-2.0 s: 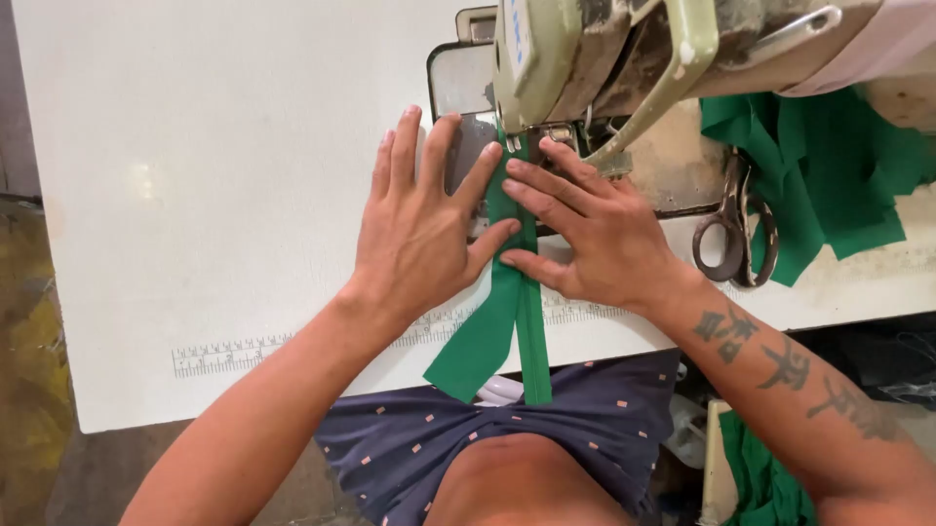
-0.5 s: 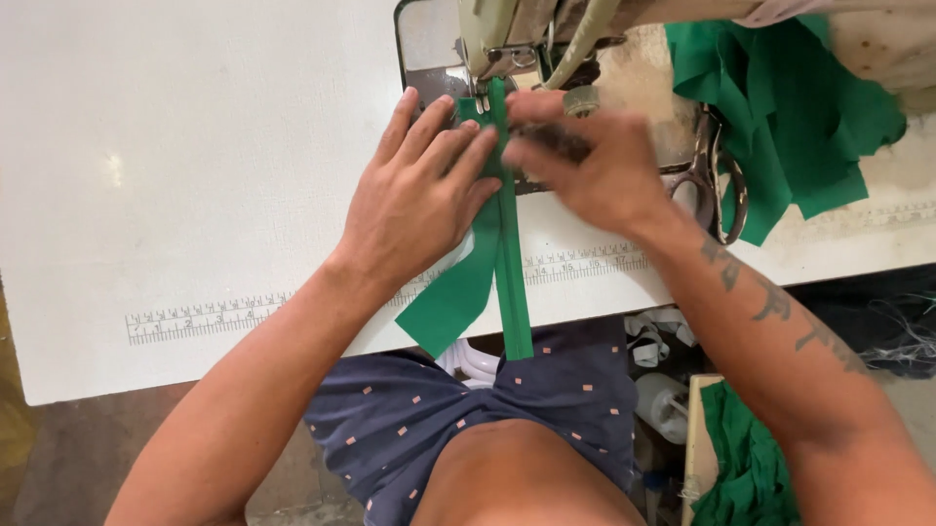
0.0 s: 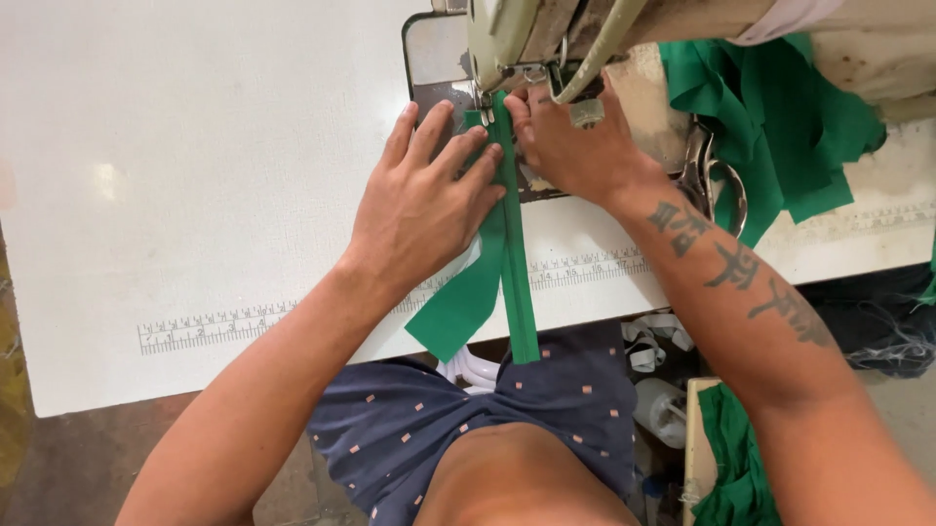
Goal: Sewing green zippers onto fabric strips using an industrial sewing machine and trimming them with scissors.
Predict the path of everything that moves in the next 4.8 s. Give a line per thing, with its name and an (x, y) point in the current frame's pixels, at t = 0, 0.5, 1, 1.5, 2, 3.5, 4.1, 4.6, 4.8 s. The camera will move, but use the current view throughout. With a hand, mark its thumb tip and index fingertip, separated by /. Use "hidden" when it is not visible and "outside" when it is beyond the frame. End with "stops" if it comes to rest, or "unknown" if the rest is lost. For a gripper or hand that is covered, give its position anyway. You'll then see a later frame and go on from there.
green zipper: (513, 226) (516, 224) (515, 228) (512, 222) (520, 220) (517, 226) (514, 218) (504, 174) (503, 163)
long green fabric strip: (486, 251) (492, 248) (491, 251) (490, 238) (508, 242) (499, 260) (492, 231) (486, 191) (485, 182)
left hand: (502, 187)/(495, 150) (505, 179)/(504, 141) (505, 195)/(502, 150) (477, 306)/(441, 303) (549, 368)/(524, 372) (501, 241)/(494, 182) (504, 240)/(484, 164) (492, 176)/(470, 95) (490, 160)/(467, 91)
right hand: (549, 124)/(512, 95) (852, 124)/(869, 118) (868, 149)/outside (525, 350)/(534, 359) (510, 301)/(518, 325) (528, 348)/(539, 330) (494, 286)/(493, 214) (493, 221)/(488, 157) (495, 208)/(487, 152)

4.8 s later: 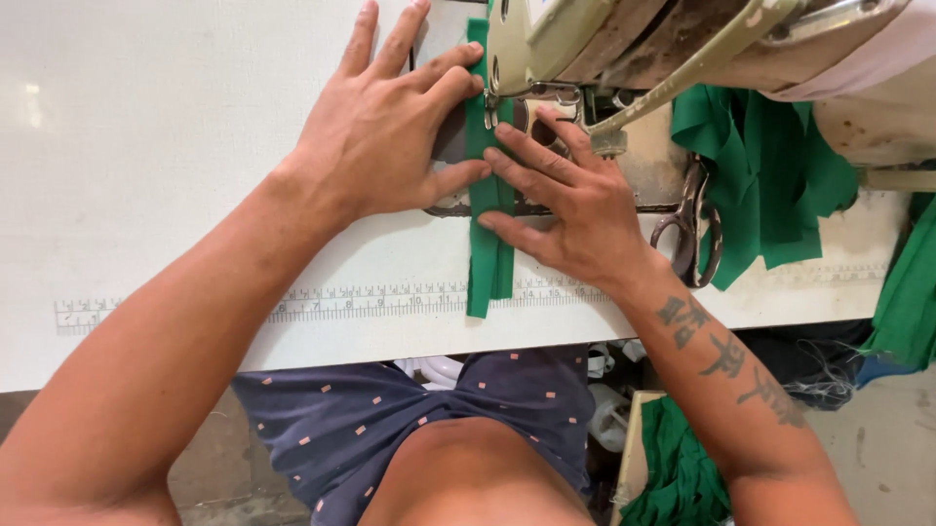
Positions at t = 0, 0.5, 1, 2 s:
green zipper: (503, 172) (512, 176) (510, 183) (511, 191)
left hand: (488, 167)/(474, 87) (460, 293)/(477, 259) (475, 324)/(478, 309) (469, 330)/(480, 308)
right hand: (485, 217)/(487, 158) (522, 293)/(522, 256) (492, 337)/(490, 287) (490, 344)/(486, 301)

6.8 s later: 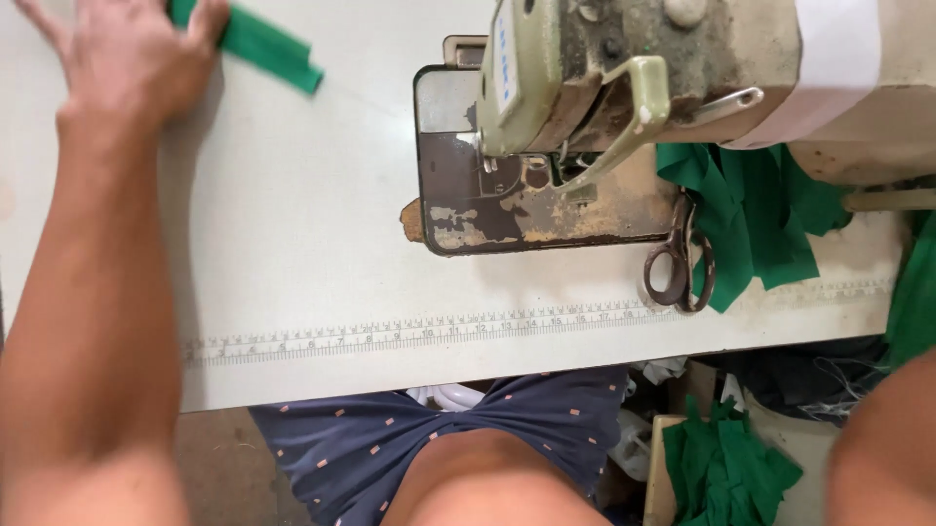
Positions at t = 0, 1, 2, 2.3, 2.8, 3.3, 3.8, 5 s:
green zipper: hidden (165, 352) (302, 289) (314, 300) (320, 294) (329, 290) (333, 269) (314, 276)
long green fabric strip: hidden (191, 362) (327, 290) (335, 301) (342, 296) (350, 293) (354, 267) (334, 275)
large metal scissors: (680, 248) (680, 321) (519, 440) (474, 497) (466, 493) (474, 491) (470, 481) (492, 467)
right hand: (780, 242)/(833, 194) (791, 371)/(684, 315) (610, 518)/(559, 439) outside/(508, 482) outside/(496, 484) (559, 518)/(505, 482) (555, 513)/(499, 481) outside/(509, 464)

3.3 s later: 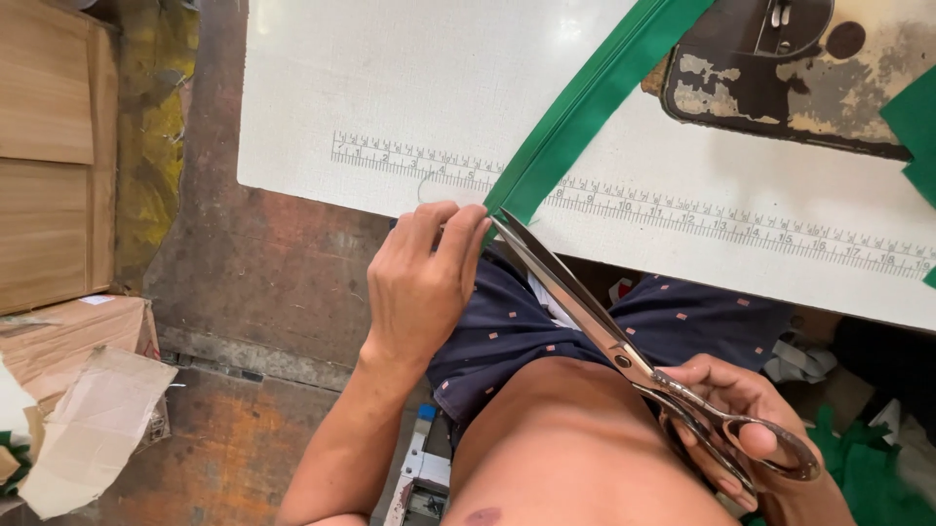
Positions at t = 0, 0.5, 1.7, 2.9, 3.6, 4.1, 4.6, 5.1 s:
green zipper: (570, 99) (580, 76) (556, 79) (549, 102) (581, 120) stops
long green fabric strip: (592, 108) (604, 80) (577, 85) (584, 88) (615, 105) (617, 107) (618, 110) (622, 115)
large metal scissors: (638, 371) (633, 363) (680, 352) (693, 376) (699, 375) (692, 376) (686, 375) (697, 374)
left hand: (484, 216)/(478, 214) (487, 218)/(473, 224) (521, 236)/(508, 196) (481, 227)/(499, 183) (504, 244)/(523, 187) (509, 248)/(529, 184) (509, 249)/(525, 193) (508, 248)/(522, 197)
right hand: (752, 427)/(666, 378) (744, 421)/(656, 376) (760, 447)/(685, 360) (853, 430)/(720, 375) (869, 418)/(727, 378) (866, 423)/(723, 381) (828, 434)/(708, 375) (819, 434)/(718, 373)

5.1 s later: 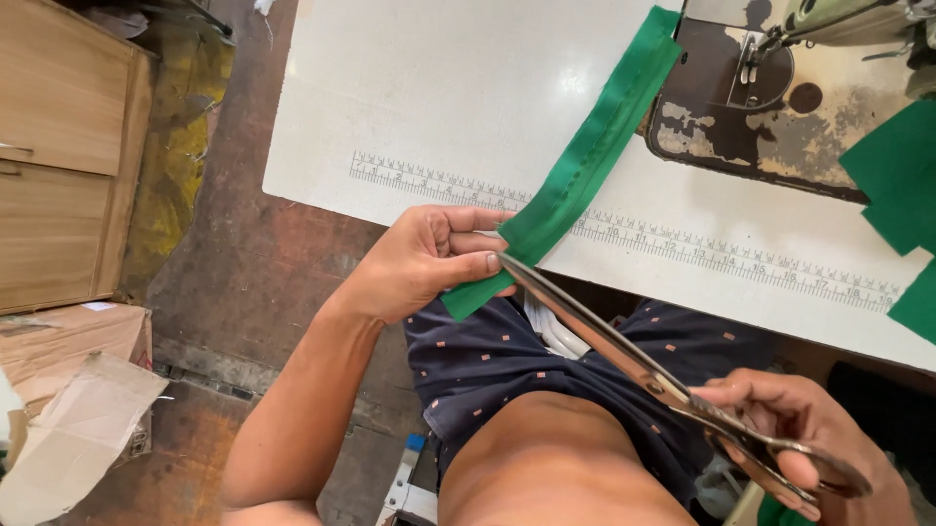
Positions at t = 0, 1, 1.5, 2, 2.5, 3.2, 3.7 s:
green zipper: (573, 161) (446, 140) (573, 150) stops
long green fabric strip: (605, 153) (470, 180) (551, 189) stops
large metal scissors: (673, 394) outside stops
left hand: (500, 264)/(516, 221) (337, 124)/(396, 100) (675, 73)/(671, 19) (699, 58)/(704, 48) (658, 19)/outside (678, 34)/(698, 11) outside
right hand: (784, 454)/(696, 398) (730, 214)/(756, 149) (755, 133)/(812, 74) (758, 187)/(796, 152) (784, 150)/(814, 129) (794, 129)/(823, 110) (844, 53)/(874, 41)

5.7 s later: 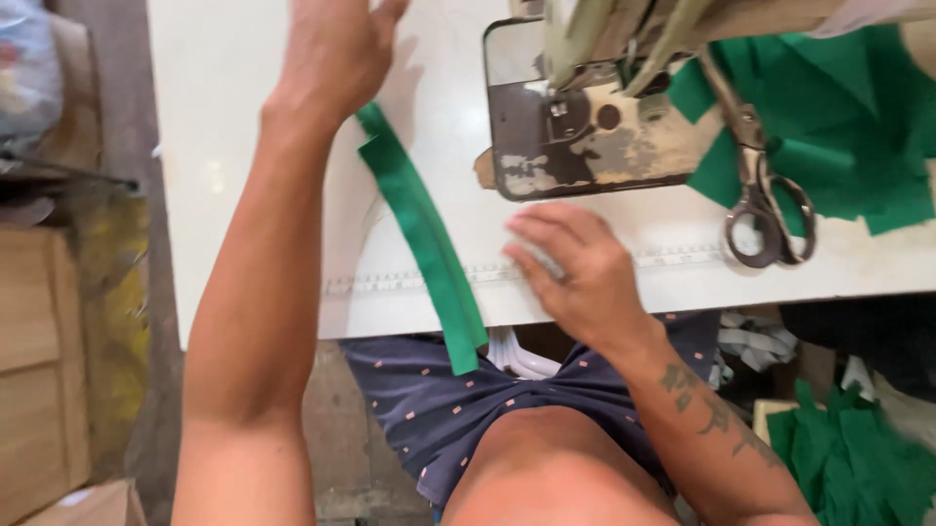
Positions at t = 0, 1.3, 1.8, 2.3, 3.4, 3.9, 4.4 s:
small green fabric piece: hidden (850, 176) (610, 352) (587, 327) (620, 344) (607, 356) (628, 356)
right hand: (508, 250)/(511, 221) (852, 177)/(864, 172) (637, 387)/(630, 308) (614, 327)/(624, 282) (630, 327)/(631, 304) (630, 336)/(636, 320) (633, 332)/(645, 310)

